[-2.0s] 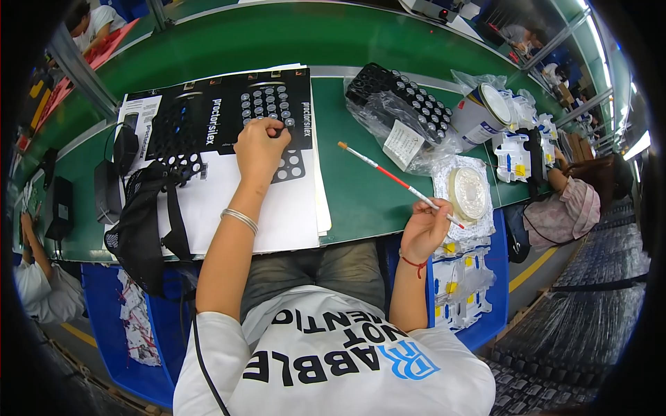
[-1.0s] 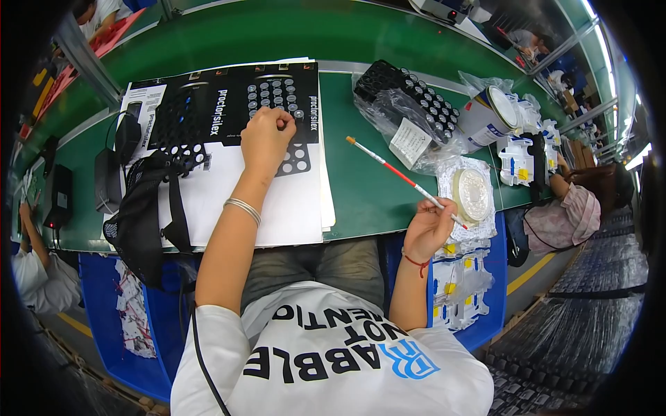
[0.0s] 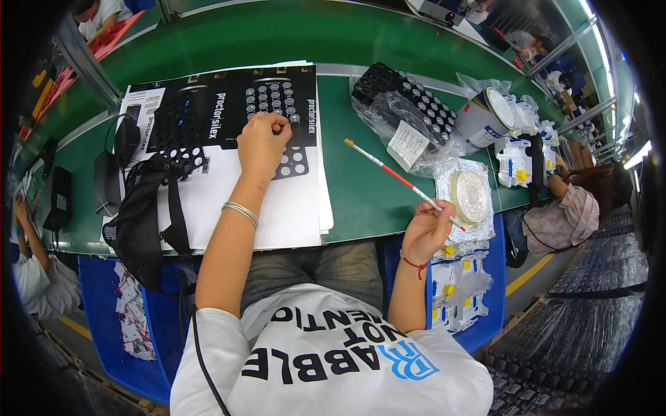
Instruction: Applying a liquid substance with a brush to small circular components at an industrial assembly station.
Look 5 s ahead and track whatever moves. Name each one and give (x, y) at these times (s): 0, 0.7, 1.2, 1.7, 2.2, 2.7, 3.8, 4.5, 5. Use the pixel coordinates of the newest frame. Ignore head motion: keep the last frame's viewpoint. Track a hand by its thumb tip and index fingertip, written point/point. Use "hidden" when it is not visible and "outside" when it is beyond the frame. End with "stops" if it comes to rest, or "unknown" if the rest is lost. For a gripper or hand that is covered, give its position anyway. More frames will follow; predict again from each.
red and white paintbrush: (405, 184) (405, 184) (405, 183) (405, 183) hidden hidden (406, 184) (408, 187) (470, 221)
left hand: (285, 127)/(282, 124) (282, 128)/(281, 125) (281, 129)/(280, 126) (282, 129)/(281, 126) (281, 127)/(280, 128) (286, 130)/(279, 128) (293, 128)/(281, 123) (322, 122)/(311, 118) (397, 90)/(391, 78)

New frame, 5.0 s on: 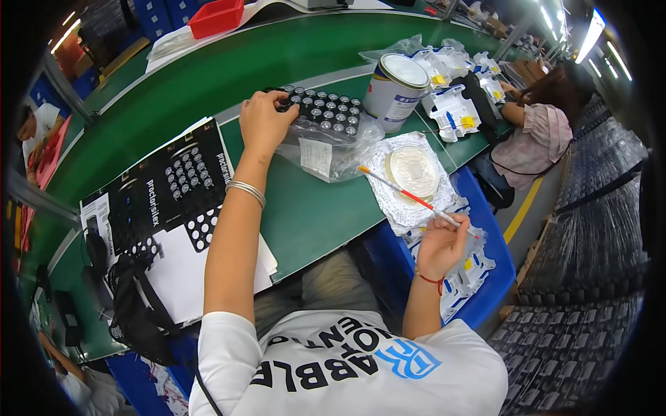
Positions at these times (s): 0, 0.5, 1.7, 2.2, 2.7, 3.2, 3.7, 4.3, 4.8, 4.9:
red and white paintbrush: (418, 201) (461, 202) (453, 201) (321, 226) (315, 240) (315, 236) (315, 238) (316, 240) stops
small black knob with silver cap: (284, 103) (289, 102) (241, 238) (227, 240) (228, 254) (232, 252) (233, 256) stops
left hand: (292, 106)/(282, 97) (295, 110)/(283, 101) (239, 251)/(232, 240) (220, 253)/(217, 242) (223, 267)/(218, 254) (222, 261)/(225, 255) (220, 262)/(226, 259) (217, 266)/(224, 259) (223, 268)/(223, 262) (224, 269)/(223, 262)
right hand: (468, 223)/(457, 220) (494, 226)/(483, 219) (491, 214)/(479, 211) (397, 224)/(378, 221) (389, 228)/(370, 229) (392, 222)/(372, 226) (386, 223)/(368, 227) (384, 226)/(367, 228) (387, 230)/(370, 234) (385, 230)/(369, 233)

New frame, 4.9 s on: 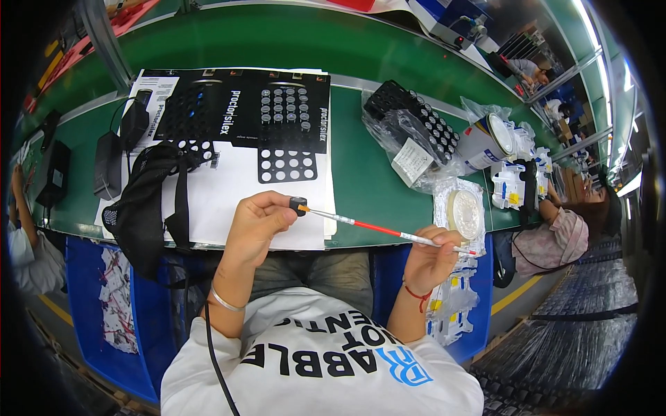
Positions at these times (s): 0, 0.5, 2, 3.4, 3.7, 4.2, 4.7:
red and white paintbrush: (389, 231) (399, 218) (406, 201) (484, 257) (485, 256) (487, 257) (504, 264)
small black knob with silver cap: (298, 205) (290, 193) (287, 128) (293, 127) stops
small black knob with silver cap: hidden hidden hidden (394, 90) (397, 90) (411, 81) (308, 200)
left hand: (292, 210)/(292, 204) (284, 198)/(287, 187) (286, 136)/(277, 131) (401, 99)/(395, 89) (405, 99)/(399, 89) (415, 88)/(405, 78) (310, 209)/(306, 194)
right hand: (454, 243)/(438, 241) (453, 237)/(440, 232) (445, 228)/(435, 221) (504, 294)/(499, 285) (505, 293)/(499, 285) (506, 293)/(500, 286) (516, 285)/(511, 280)

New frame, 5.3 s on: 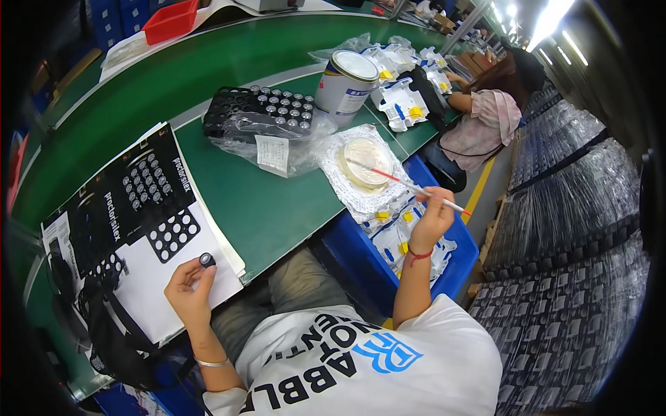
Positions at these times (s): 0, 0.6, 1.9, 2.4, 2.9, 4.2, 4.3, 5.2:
red and white paintbrush: (409, 185) (311, 243) (317, 238) (310, 240) (310, 200) (310, 194) (310, 195) (357, 189)
small black knob with silver cap: (207, 260) (207, 276) (200, 278) (207, 280) (138, 232) (146, 209) (146, 208) (143, 204)
left hand: (210, 269)/(199, 259) (217, 278)/(213, 268) (213, 277)/(214, 268) (218, 281)/(220, 270) (149, 235)/(138, 229) (154, 213)/(146, 213) (154, 212)/(146, 212) (220, 145)/(212, 144)
right hand: (439, 192)/(428, 190) (380, 221)/(365, 226) (386, 216)/(369, 220) (371, 218)/(358, 223) (362, 197)/(349, 196) (364, 197)/(348, 196) (364, 196)/(348, 195) (412, 202)/(398, 199)

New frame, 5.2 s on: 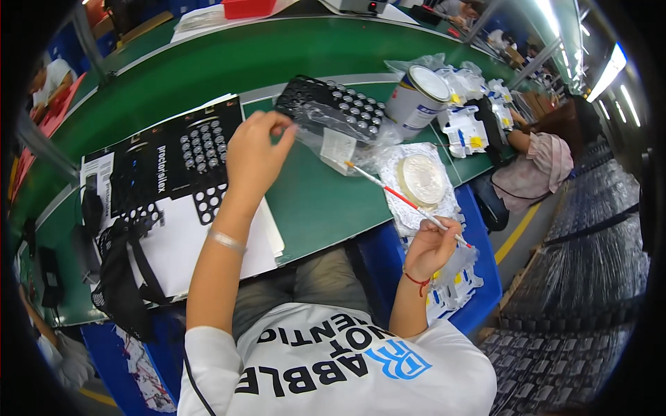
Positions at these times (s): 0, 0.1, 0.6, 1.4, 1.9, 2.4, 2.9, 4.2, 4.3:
red and white paintbrush: (410, 204) (427, 206) (465, 222) (469, 219) (473, 220) (462, 215) (413, 212) (367, 238) (367, 237)
small black knob with silver cap: hidden hidden (320, 85) (293, 87) (237, 233) (239, 237) (251, 237) (258, 256) (259, 257)
left hand: (291, 129)/(283, 127) (315, 102)/(310, 98) (318, 91)/(321, 80) (288, 95)/(284, 83) (239, 240)/(231, 230) (242, 244)/(231, 239) (261, 249)/(247, 237) (259, 266)/(263, 254) (259, 267)/(262, 255)
right hand: (458, 230)/(446, 224) (474, 236)/(463, 230) (495, 251)/(487, 244) (493, 245)/(485, 238) (497, 239)/(487, 232) (484, 225)/(473, 223) (465, 224)/(454, 222) (437, 231)/(420, 232) (437, 231)/(420, 232)

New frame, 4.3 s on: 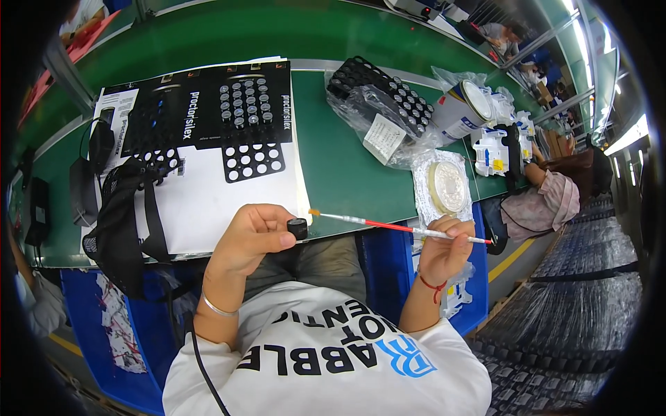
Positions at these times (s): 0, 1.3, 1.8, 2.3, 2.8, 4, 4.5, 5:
red and white paintbrush: (402, 229) (416, 198) (418, 199) (428, 201) (462, 225) (489, 239) (450, 235) (401, 234)
small black knob with silver cap: (298, 228) (222, 124) (224, 126) stops
small black knob with silver cap: hidden hidden hidden hidden hidden (341, 123) (299, 209) (307, 217)
left hand: (292, 239)/(296, 227) (225, 133)/(213, 124) (225, 136)/(214, 128) (226, 134)/(215, 125) (376, 84)/(376, 77) (343, 134)/(338, 119) (296, 220)/(298, 204) (298, 221)/(304, 217)
right hand: (468, 235)/(451, 233) (458, 217)/(451, 215) (460, 218)/(453, 216) (468, 223)/(461, 220) (495, 252)/(487, 249) (506, 257)/(498, 251) (498, 250)/(487, 248) (473, 239)/(455, 238)

